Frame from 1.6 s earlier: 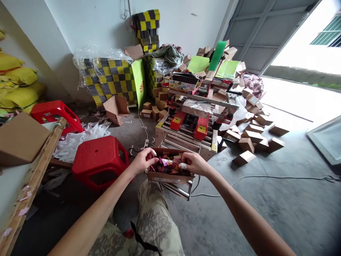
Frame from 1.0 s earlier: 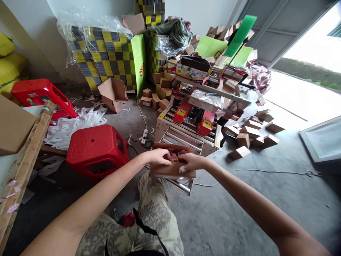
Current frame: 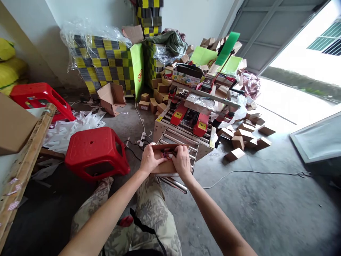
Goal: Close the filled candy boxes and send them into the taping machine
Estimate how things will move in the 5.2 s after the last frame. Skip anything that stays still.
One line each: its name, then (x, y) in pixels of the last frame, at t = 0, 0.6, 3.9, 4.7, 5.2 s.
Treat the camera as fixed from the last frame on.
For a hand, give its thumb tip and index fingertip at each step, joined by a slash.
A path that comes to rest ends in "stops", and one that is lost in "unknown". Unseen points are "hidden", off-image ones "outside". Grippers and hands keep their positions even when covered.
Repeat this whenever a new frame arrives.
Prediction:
left hand: (167, 158)/(156, 143) (162, 155)/(157, 147) (177, 171)/(179, 165) (165, 163)/(164, 165) (164, 155)/(167, 146)
right hand: (174, 153)/(175, 150) (176, 150)/(174, 149) (196, 165)/(193, 155) (180, 165)/(180, 165) (185, 161)/(180, 149)

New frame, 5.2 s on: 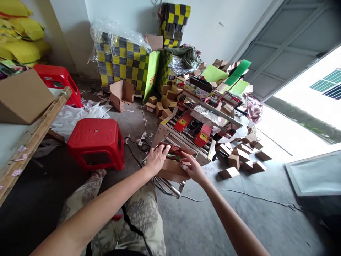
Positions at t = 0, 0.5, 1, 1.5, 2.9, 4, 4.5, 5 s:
cardboard candy box: hidden hidden hidden hidden outside (171, 166) (176, 164) (170, 164)
left hand: (164, 156)/(169, 147) (170, 162)/(170, 162) (170, 156)/(174, 146) (168, 171)/(167, 158) outside (190, 173)/(192, 173) (163, 161)/(161, 157) (168, 167)/(166, 165)
right hand: (183, 165)/(181, 153) (181, 163)/(175, 157) (179, 158)/(186, 146) (177, 162)/(177, 162) (111, 185)/(108, 180) unknown

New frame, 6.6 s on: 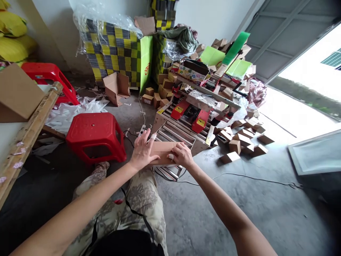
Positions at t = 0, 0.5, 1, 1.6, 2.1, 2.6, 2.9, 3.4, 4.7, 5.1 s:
cardboard candy box: (163, 153) (172, 150) (187, 117) hidden hidden hidden hidden hidden hidden hidden
cardboard candy box: hidden hidden outside hidden hidden (122, 145) (177, 149) (174, 147) (167, 155) (169, 150)
left hand: (158, 156)/(158, 141) (159, 160)/(161, 153) (91, 171)/(94, 164) outside unknown
right hand: (169, 153)/(174, 152) (161, 170)/(165, 152) (163, 124)/(164, 116) outside outside (151, 141)/(155, 130) (196, 147)/(198, 142) (180, 156)/(181, 145) (182, 146)/(187, 139) (171, 151)/(180, 139)

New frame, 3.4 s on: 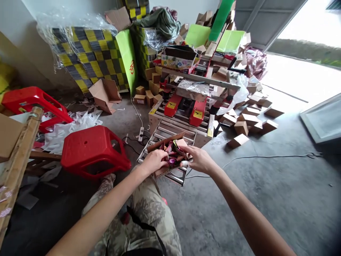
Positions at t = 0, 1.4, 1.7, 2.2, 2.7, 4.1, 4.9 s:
cardboard candy box: (168, 154) (162, 166) (163, 160) (174, 120) hidden hidden hidden
cardboard candy box: outside outside outside outside outside (159, 157) (161, 153)
left hand: (169, 162)/(169, 161) (166, 184)/(167, 166) (163, 168)/(164, 154) (130, 169)/(131, 163) outside (178, 165)/(182, 162) (159, 167)/(155, 159)
right hand: (178, 163)/(178, 148) (179, 149)/(183, 140) (168, 157)/(175, 141) (172, 127)/(178, 118) (128, 169)/(122, 165) unknown

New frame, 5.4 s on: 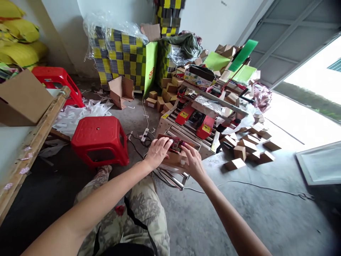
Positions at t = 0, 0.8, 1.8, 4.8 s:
cardboard candy box: (173, 154) (174, 147) (167, 157) hidden
left hand: (168, 155)/(171, 141) (170, 155)/(175, 144) (171, 159)/(167, 149) (181, 167)/(182, 168)
right hand: (187, 160)/(182, 146) (174, 149)/(172, 151) (174, 159)/(178, 147) (191, 155)/(190, 157)

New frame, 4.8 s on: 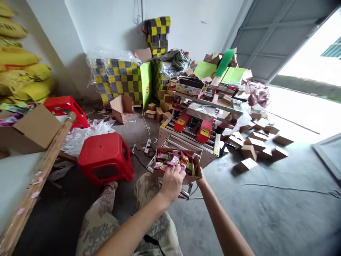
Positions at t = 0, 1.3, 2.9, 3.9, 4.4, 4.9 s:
cardboard candy box: (176, 166) (174, 163) (170, 164) (184, 141) hidden hidden
cardboard candy box: (29, 130) (29, 130) (29, 130) (29, 130) (29, 130) outside
left hand: (181, 175)/(183, 176) (167, 163)/(170, 161) (169, 163)/(162, 145) (167, 177)/(167, 172) (19, 142)/(6, 135) outside
right hand: (191, 162)/(191, 164) (182, 166)/(181, 162) (172, 157)/(169, 151) (179, 157)/(178, 145) unknown

